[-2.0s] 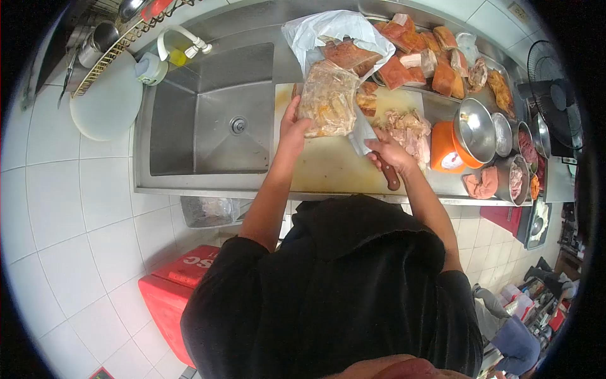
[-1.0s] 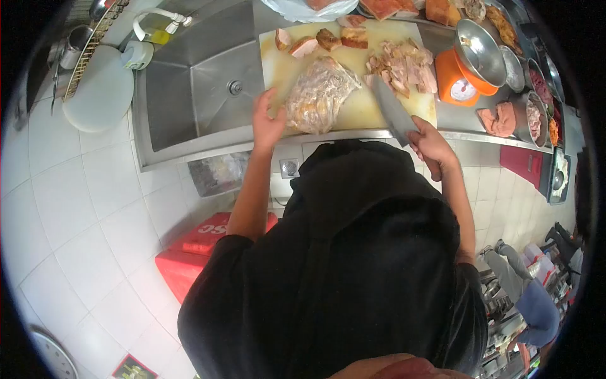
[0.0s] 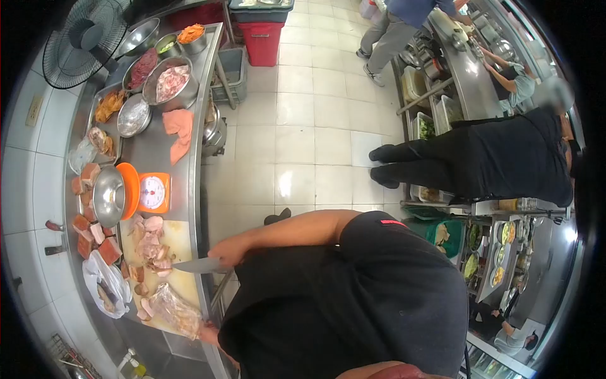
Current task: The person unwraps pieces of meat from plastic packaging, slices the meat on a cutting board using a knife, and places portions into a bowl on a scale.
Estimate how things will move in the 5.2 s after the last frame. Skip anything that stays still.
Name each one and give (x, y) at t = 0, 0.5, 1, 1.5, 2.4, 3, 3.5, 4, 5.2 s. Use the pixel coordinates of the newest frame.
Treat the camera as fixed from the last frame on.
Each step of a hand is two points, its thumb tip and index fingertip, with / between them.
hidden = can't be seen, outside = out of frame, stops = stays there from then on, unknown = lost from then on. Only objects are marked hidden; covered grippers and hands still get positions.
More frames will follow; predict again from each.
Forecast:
large knife with wooden handle: (208, 265) (197, 289) (188, 299) (178, 298) (187, 297) (180, 290) (184, 297) (190, 304) (197, 304)
clear plastic wrap: (177, 310) (177, 310) (171, 309) (169, 308) (161, 331) (171, 338) (182, 343) (186, 339) (200, 333)
slab of smoked pork: (177, 310) (178, 309) (172, 306) (170, 303) (162, 321) (174, 324) (183, 330) (187, 322) (187, 322)
left hand: (199, 322)/(201, 322) (201, 329)/(196, 327) (192, 330)/(189, 327) (181, 333)/(178, 331) (154, 342)/(153, 345) (153, 351)/(151, 351) (181, 356)/(168, 360) (189, 342)/(188, 340) (214, 337)/(213, 333)
right hand: (223, 265)/(223, 265) (208, 288)/(200, 287) (197, 301)/(194, 295) (188, 302)/(186, 296) (192, 298)/(189, 295) (184, 291)/(181, 290) (190, 299)/(187, 297) (194, 304)/(193, 302) (204, 304)/(197, 302)

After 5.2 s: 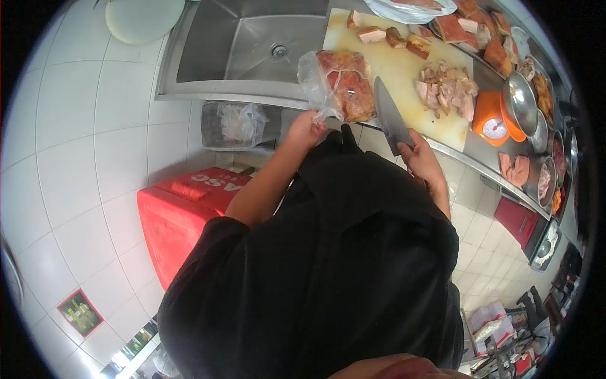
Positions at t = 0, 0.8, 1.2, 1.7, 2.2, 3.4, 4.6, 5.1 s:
large knife with wooden handle: (397, 133) (395, 129) (413, 128) (423, 130) (422, 150) (415, 132) (423, 139) (423, 137)
clear plastic wrap: (320, 89) (321, 77) (357, 46) (383, 37) (356, 14) (333, 55) (308, 31) (182, 29)
slab of smoked pork: (347, 85) (349, 84) (393, 78) (443, 107) (443, 93) (373, 69) (386, 66) (371, 79)
left hand: (317, 111)/(320, 109) (308, 79)/(305, 84) (347, 38)/(341, 41) outside outside (333, 61)/(337, 60) outside (141, 32)/(141, 24)
right hand: (399, 145)/(398, 131) (400, 139)/(400, 132) (417, 138)/(416, 134) (426, 135)/(426, 134) (426, 157)/(423, 149) (418, 144)/(419, 141) (428, 147)/(427, 144) (428, 148)/(425, 138)

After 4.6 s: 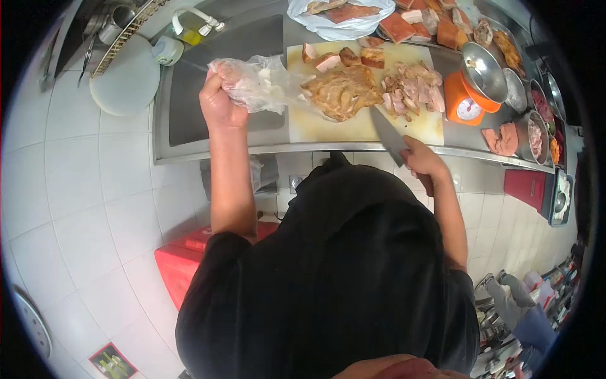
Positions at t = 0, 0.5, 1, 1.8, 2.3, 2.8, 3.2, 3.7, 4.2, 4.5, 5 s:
large knife with wooden handle: (396, 148) (395, 146) (385, 138) (361, 106) (377, 93) (400, 132) (400, 122) (399, 128) (408, 124) (374, 111) (346, 108)
clear plastic wrap: (261, 84) (158, 112) (164, 170) (176, 188) (207, 186) (235, 174) stops
slab of smoked pork: (343, 91) (337, 105) stops
left hand: (224, 69)/(223, 64) (126, 123)/(124, 117) (142, 187)/(144, 185) (156, 215)/(157, 216) (180, 191)/(179, 192) (195, 175)/(194, 187) (203, 165)/(202, 171) (265, 127)/(259, 119) (314, 107)/(304, 98) (311, 107)/(302, 98) (306, 109)/(300, 100)
right hand: (403, 154)/(401, 151) (402, 155)/(398, 146) (393, 147)/(389, 139) (367, 115)/(364, 107) (384, 100)/(381, 90) (406, 145)/(408, 141) (407, 132)/(409, 126) (410, 141)/(410, 133) (416, 133)/(416, 127) (383, 124)/(387, 118) (359, 123)/(360, 116)

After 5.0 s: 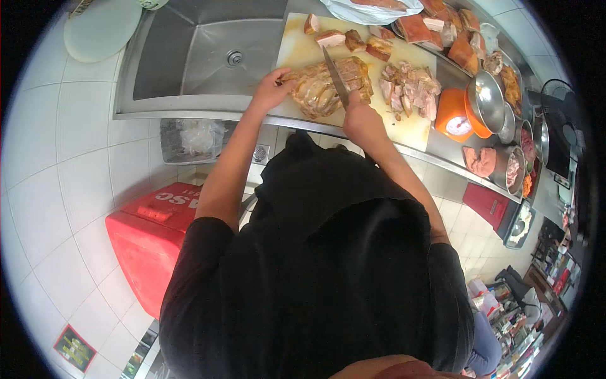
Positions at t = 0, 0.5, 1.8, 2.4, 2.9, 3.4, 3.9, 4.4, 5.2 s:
large knife with wooden handle: (343, 93) (339, 90) (328, 73) (336, 89) (342, 98) (339, 93) (354, 119) (378, 110) (400, 127)
slab of smoked pork: (329, 85) (331, 86) (331, 90) (337, 87) (336, 88) (338, 84) (348, 76) stops
pale half slab of smoked pork: hidden hidden hidden hidden hidden hidden (309, 98) (296, 88) (300, 79)
left hand: (295, 82)/(290, 70) (304, 78)/(301, 65) (314, 80)/(310, 65) (313, 85)/(309, 68) (313, 84)/(309, 65) (314, 85)/(309, 65) (293, 99)/(277, 82) (277, 67)/(266, 57) (321, 89)/(315, 63)
right hand: (353, 112)/(355, 104) (348, 117)/(351, 106) (333, 76)/(335, 73) (344, 97)/(344, 88) (350, 109)/(351, 100) (350, 115)/(351, 102) (370, 140)/(369, 132) (389, 130)/(389, 116) (407, 145)/(407, 134)

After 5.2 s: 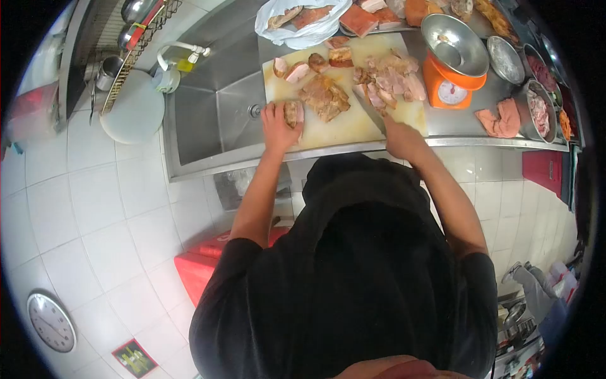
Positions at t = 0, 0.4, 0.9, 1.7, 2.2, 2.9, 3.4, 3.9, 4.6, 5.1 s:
large knife with wooden handle: (379, 123) (380, 136) (388, 135) (397, 148) (384, 139) (390, 146) (379, 129) (338, 128) (333, 129) (330, 129)
slab of smoked pork: (325, 98) (318, 105) (337, 99) (361, 113) (348, 113) (341, 114) (331, 117) stops
left hand: (300, 120)/(284, 102) (306, 115)/(291, 94) (335, 116)/(327, 87) (359, 141)/(366, 122) (342, 138)/(340, 115) (316, 132)/(310, 116) (314, 131)/(308, 114) (311, 125)/(310, 109) stops
right hand: (393, 138)/(390, 127) (396, 147)/(392, 138) (397, 147)/(399, 140) (408, 153)/(402, 146) (390, 142)/(385, 138) (401, 155)/(403, 148) (388, 140)/(391, 132) (349, 146)/(351, 139) (347, 150)/(346, 141) (343, 148)/(342, 139)

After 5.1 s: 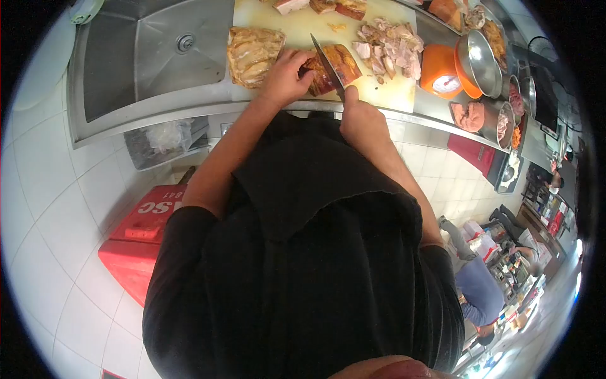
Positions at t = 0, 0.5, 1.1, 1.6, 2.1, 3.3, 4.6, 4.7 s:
large knife with wooden handle: (338, 85) (336, 82) (335, 79) (327, 68) (321, 61) (328, 58) (367, 103) (379, 112)
slab of smoked pork: (330, 69) (332, 70) (332, 69) (330, 66) (331, 65) (338, 61) (356, 60) (356, 60)
left hand: (313, 73)/(314, 55) (316, 71)/(315, 56) (314, 71)/(314, 57) (311, 68)/(312, 55) (311, 70)/(313, 58) (323, 71)/(316, 55) (337, 90)/(336, 69) (335, 88)/(336, 68)
right hand: (351, 113)/(352, 102) (352, 113)/(352, 103) (350, 107)/(350, 95) (339, 87)/(340, 77) (326, 86)/(336, 75) (330, 80)/(340, 72) (383, 125)/(381, 115) (394, 133)/(393, 122)

